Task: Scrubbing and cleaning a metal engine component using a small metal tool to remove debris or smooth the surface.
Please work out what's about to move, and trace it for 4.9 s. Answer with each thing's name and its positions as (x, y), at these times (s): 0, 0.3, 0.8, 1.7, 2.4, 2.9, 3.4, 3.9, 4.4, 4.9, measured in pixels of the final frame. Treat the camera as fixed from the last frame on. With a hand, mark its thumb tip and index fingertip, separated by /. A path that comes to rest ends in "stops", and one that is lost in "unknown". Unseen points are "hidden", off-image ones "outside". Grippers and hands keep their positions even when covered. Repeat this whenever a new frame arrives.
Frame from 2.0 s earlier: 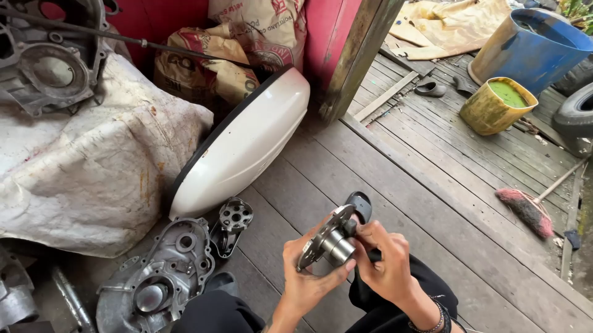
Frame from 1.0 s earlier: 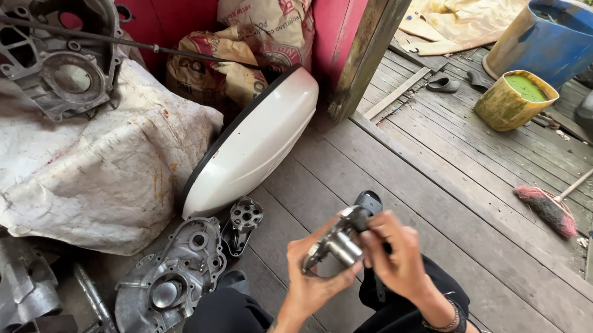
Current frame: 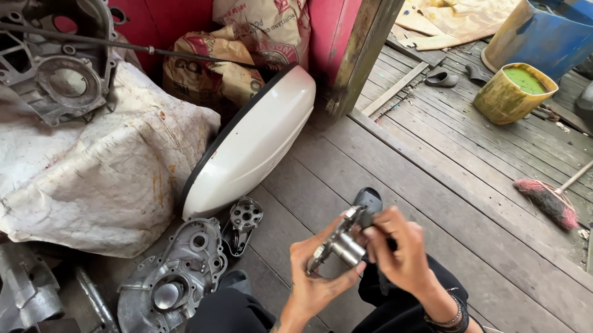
small dark-handled wire brush: (385, 245) (382, 246) (384, 244) (371, 249) (388, 240) (388, 241) (383, 245) (375, 251) stops
left hand: (361, 268)/(346, 216) (360, 268)/(346, 216) (361, 271)/(347, 215) (353, 268)/(340, 217) (358, 273)/(347, 222) (358, 272)/(351, 231) (357, 270)/(348, 229) (353, 272)/(344, 227) (349, 270)/(333, 244) (352, 271)/(346, 235)
right hand: (369, 231)/(372, 227) (364, 237)/(366, 236) (368, 230)/(373, 227) (356, 246)/(360, 240) (368, 230)/(376, 224) (367, 231)/(373, 224) (363, 238)/(368, 230) (356, 248)/(355, 235) (358, 245)/(362, 235) (356, 248)/(353, 235)

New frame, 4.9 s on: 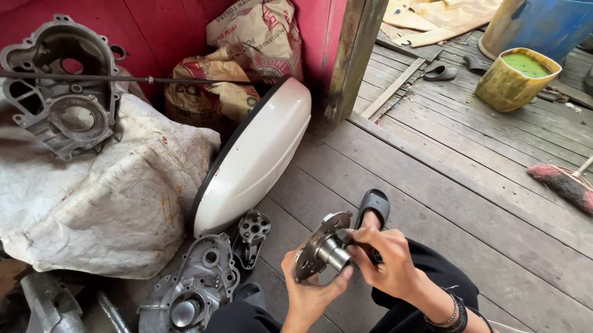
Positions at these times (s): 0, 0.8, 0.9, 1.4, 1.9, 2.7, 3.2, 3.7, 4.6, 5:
round perforated metal clutch hub: (325, 247) (321, 238) (322, 238) (341, 239) (340, 235) (318, 238) (310, 236) (293, 221) (329, 227) (332, 229)
small dark-handled wire brush: (371, 252) (398, 205) (393, 205) (395, 222) (395, 214) (367, 221) (377, 209) (351, 184) (370, 204) (372, 204)
left hand: (349, 272)/(340, 237) (330, 266)/(307, 230) (331, 266)/(309, 230) (353, 263)/(337, 223) (324, 233)/(326, 231) (309, 231)/(315, 242) (279, 228)/(297, 225) (252, 230)/(269, 209) (310, 229)/(329, 221) (311, 227)/(332, 219)
right hand: (354, 249)/(349, 237) (403, 198)/(392, 191) (391, 219)/(381, 198) (367, 223)/(370, 220) (373, 215)/(373, 207) (362, 223)/(360, 205) (349, 216)/(348, 197) (302, 213)/(308, 184) (333, 239)/(345, 215) (336, 236)/(349, 215)

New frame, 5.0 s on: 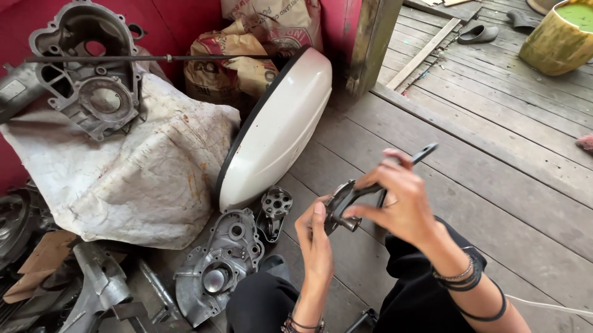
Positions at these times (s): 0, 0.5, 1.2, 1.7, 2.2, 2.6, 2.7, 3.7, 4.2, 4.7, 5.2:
round perforated metal clutch hub: (340, 207) (341, 207) (338, 218) (340, 219) (344, 219) (341, 221) (344, 218) (381, 204) (381, 205) (368, 208) (318, 185)
small dark-handled wire brush: (382, 182) (383, 182) (372, 196) (376, 194) (403, 167) (376, 194) (382, 190) (428, 168) (430, 167) (407, 175) (381, 190)
left hand: (319, 205)/(341, 197) (314, 211)/(340, 194) (314, 218)/(339, 203) (316, 228)/(329, 205) (284, 204)/(324, 198) (321, 201)/(336, 202) (319, 202)/(336, 216) (362, 228)/(350, 186) (387, 258)/(350, 185) (373, 266)/(334, 197) (276, 175)/(318, 144)
right hand: (344, 214)/(358, 193) (345, 210)/(364, 190) (335, 233)/(348, 207) (338, 227)/(352, 204) (422, 178)/(382, 166) (352, 200)/(355, 189) (358, 189)/(359, 190) (405, 161)/(399, 168) (407, 161)/(397, 168) (390, 181)/(379, 162) (350, 202)/(362, 161)

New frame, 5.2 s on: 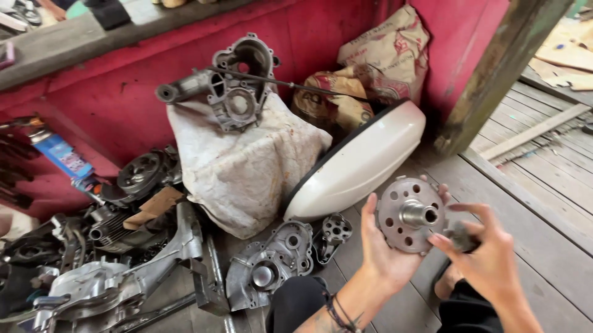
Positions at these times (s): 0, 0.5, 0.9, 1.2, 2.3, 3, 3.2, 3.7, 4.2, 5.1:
round perforated metal clutch hub: (411, 214) (390, 220) (389, 225) (405, 230) (427, 245) (437, 248) (437, 245) (424, 239) (409, 222) (407, 228)
small dark-handled wire brush: (469, 242) (463, 244) (460, 263) (464, 267) (504, 243) (497, 245) (498, 242) (476, 254) (447, 321) (450, 270)
left hand: (376, 194)/(421, 179) (354, 202)/(390, 177) (351, 211)/(395, 181) (405, 239)/(420, 192) (438, 268)/(458, 222) (427, 260)/(456, 228) (428, 252)/(456, 227) (416, 236)/(451, 217) (392, 235)/(409, 188) (380, 220)/(409, 196)
right hand: (432, 244)/(455, 209) (450, 243)/(454, 231) (445, 258)/(449, 247) (444, 258)/(449, 247) (448, 260)/(452, 254) (436, 259)/(445, 257) (447, 249)/(449, 250) (450, 253)/(455, 244) (421, 265)/(414, 263) (420, 260)/(424, 259)

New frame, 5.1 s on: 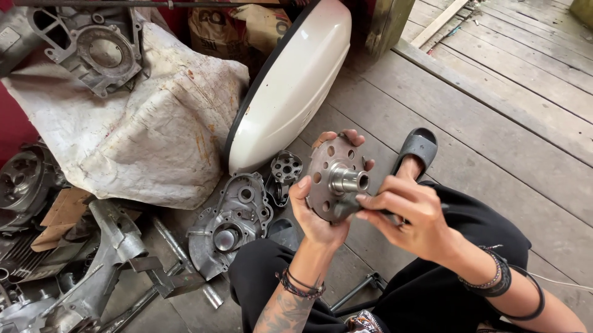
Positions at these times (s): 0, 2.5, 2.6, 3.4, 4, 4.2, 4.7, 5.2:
round perforated metal clutch hub: (336, 178) (321, 172) (321, 172) (338, 187) (335, 182) stops
small dark-handled wire brush: (389, 209) hidden hidden (402, 188) (423, 177) (401, 194) (398, 198) (401, 192)
left hand: (303, 179)/(332, 136) (277, 164)/(308, 128) (278, 165)/(309, 127) (308, 191)/(346, 142) (301, 176)/(339, 135) (301, 171)/(336, 134) (309, 163)/(337, 141) (307, 162)/(335, 140)

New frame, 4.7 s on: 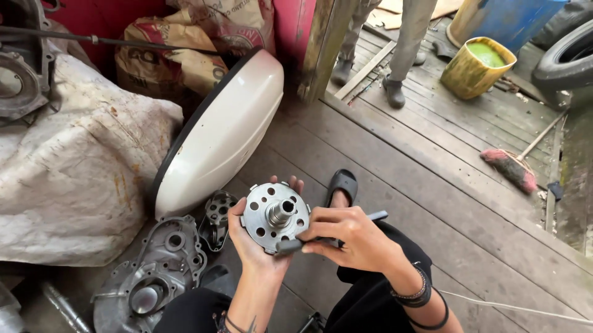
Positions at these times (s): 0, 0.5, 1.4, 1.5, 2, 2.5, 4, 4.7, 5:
round perforated metal clutch hub: (276, 217) (273, 214) (279, 216) (280, 215) (287, 214) (282, 218) (286, 223) (282, 230) (295, 229)
small dark-handled wire brush: (332, 231) (334, 225) (334, 223) (332, 228) (326, 234) (326, 247) (322, 256) (376, 213) (367, 218)
left hand: (246, 202)/(273, 179) (243, 200)/(271, 178) (251, 205)/(284, 169) (250, 205)/(282, 172) (266, 205)/(286, 172) (263, 214)/(279, 179) (272, 222)/(287, 184) (237, 229)/(281, 184) (254, 226)/(299, 181)
right hand: (306, 252)/(307, 242) (304, 243)/(309, 234) (306, 238)/(313, 231) (303, 243)/(309, 236) (307, 244)/(311, 234) (304, 256)/(310, 247) (306, 264)/(310, 253) (373, 226)/(376, 215) (338, 240)/(340, 217)

